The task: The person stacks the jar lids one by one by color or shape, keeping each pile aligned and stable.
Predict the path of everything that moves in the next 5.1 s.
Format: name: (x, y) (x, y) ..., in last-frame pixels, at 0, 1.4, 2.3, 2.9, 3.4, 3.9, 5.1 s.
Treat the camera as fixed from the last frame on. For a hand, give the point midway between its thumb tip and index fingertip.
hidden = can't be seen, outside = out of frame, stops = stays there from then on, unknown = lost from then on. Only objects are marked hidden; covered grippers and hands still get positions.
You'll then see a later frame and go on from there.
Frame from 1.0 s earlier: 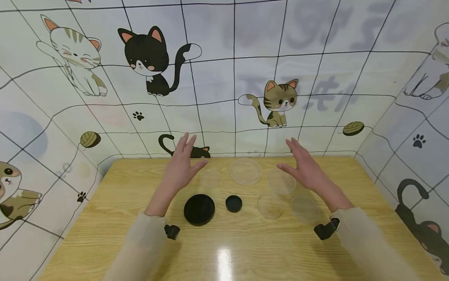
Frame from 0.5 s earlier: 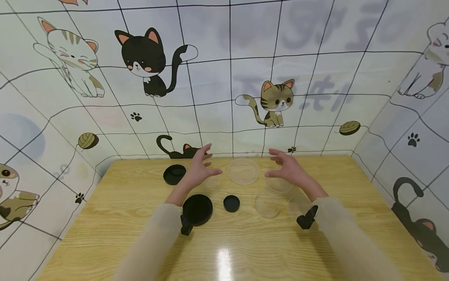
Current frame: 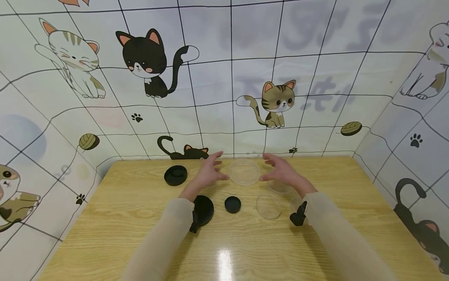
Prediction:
large clear ridged lid: (245, 172) (246, 173) (246, 169) (242, 182) (233, 202) (228, 231) (223, 244)
left hand: (229, 164) (236, 172) (236, 169) (229, 183) (220, 204) (213, 235) (209, 247)
right hand: (264, 166) (261, 172) (261, 170) (259, 183) (253, 203) (247, 229) (242, 242)

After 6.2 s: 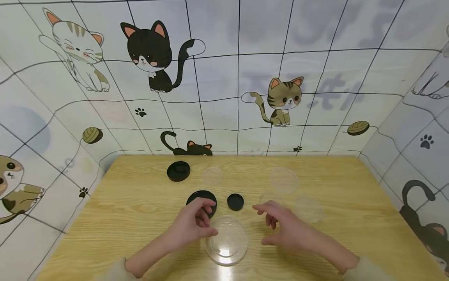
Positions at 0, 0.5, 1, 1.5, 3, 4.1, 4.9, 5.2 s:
medium-large clear lid: (283, 180) (283, 180) (283, 180) (283, 180) (282, 181) (275, 178) (245, 207) (234, 215)
left hand: (220, 219) (261, 174) (266, 160) (269, 166) (275, 179) (266, 176) (235, 205) (224, 217)
right hand: (260, 224) (291, 181) (300, 171) (302, 176) (294, 182) (289, 179) (260, 206) (249, 215)

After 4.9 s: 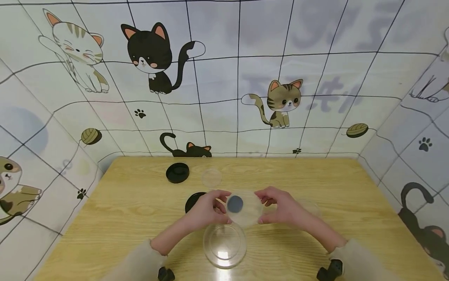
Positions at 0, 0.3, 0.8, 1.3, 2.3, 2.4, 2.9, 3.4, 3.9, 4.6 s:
medium-large clear lid: (244, 208) (233, 217) (225, 236) (222, 240) (225, 242) stops
left hand: (235, 207) (223, 218) (215, 238) (212, 242) (213, 239) (215, 236) (227, 223) (245, 217) (269, 207) (294, 200)
right hand: (260, 207) (248, 217) (241, 234) (236, 239) (239, 233) (241, 231) (258, 219) (271, 210) (295, 201) (312, 203)

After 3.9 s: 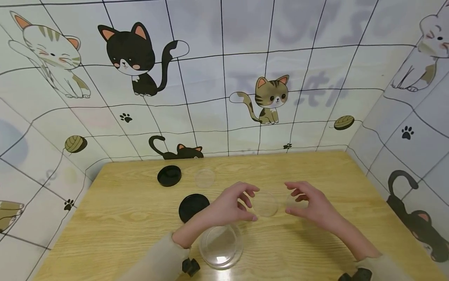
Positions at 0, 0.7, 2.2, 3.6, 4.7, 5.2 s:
medium frosted clear lid: (299, 206) (299, 206) (312, 206) (318, 208) (256, 205) (235, 219)
left hand: (261, 205) (286, 195) (307, 201) (312, 206) (249, 205) (226, 220)
right hand: (287, 197) (304, 198) (324, 207) (330, 211) (269, 204) (248, 218)

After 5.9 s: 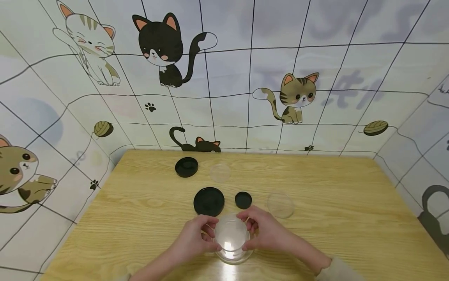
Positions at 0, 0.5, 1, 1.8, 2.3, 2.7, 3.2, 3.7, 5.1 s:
left hand: (222, 236) (221, 240) (221, 242) (222, 240) (234, 221) (254, 200) (271, 189) (279, 189) (283, 200)
right hand: (242, 234) (241, 237) (240, 238) (242, 231) (262, 215) (281, 207) (290, 201) (294, 197) (297, 206)

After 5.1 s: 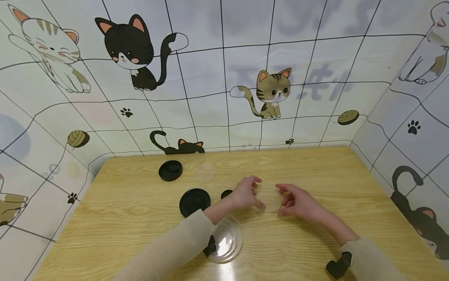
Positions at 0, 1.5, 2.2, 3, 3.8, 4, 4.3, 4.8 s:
smaller clear lid: (269, 197) (261, 199) (226, 218) (213, 229) (216, 236) stops
left hand: (267, 195) (255, 199) (219, 218) (205, 231) (210, 238) stops
right hand: (280, 199) (272, 200) (237, 219) (223, 229) (226, 236) stops

